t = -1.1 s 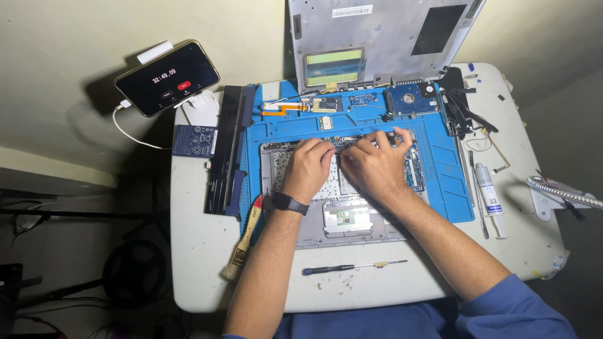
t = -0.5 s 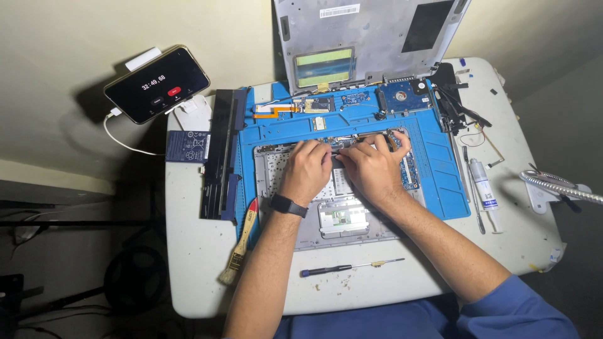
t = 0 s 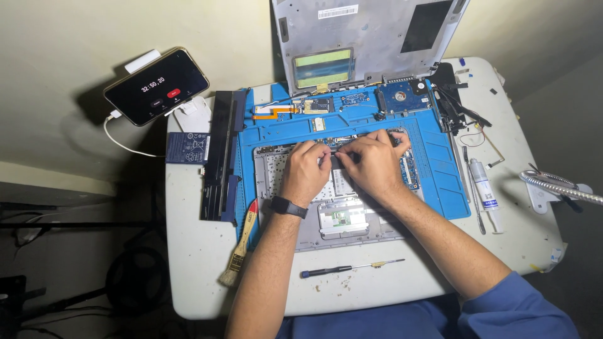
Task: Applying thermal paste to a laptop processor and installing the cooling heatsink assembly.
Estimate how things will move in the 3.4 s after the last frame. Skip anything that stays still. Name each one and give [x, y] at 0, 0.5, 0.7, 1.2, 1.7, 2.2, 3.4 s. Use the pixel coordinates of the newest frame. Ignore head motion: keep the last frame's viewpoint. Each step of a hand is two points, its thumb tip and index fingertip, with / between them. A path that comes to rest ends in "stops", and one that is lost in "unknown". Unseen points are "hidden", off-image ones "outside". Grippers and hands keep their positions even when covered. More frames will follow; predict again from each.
right hand: [343, 156]/[345, 153] [342, 155]/[343, 153] [343, 155]/[343, 153] [343, 154]/[344, 152] [346, 156]/[347, 153] [347, 149]/[348, 149] [374, 151]/[372, 140]

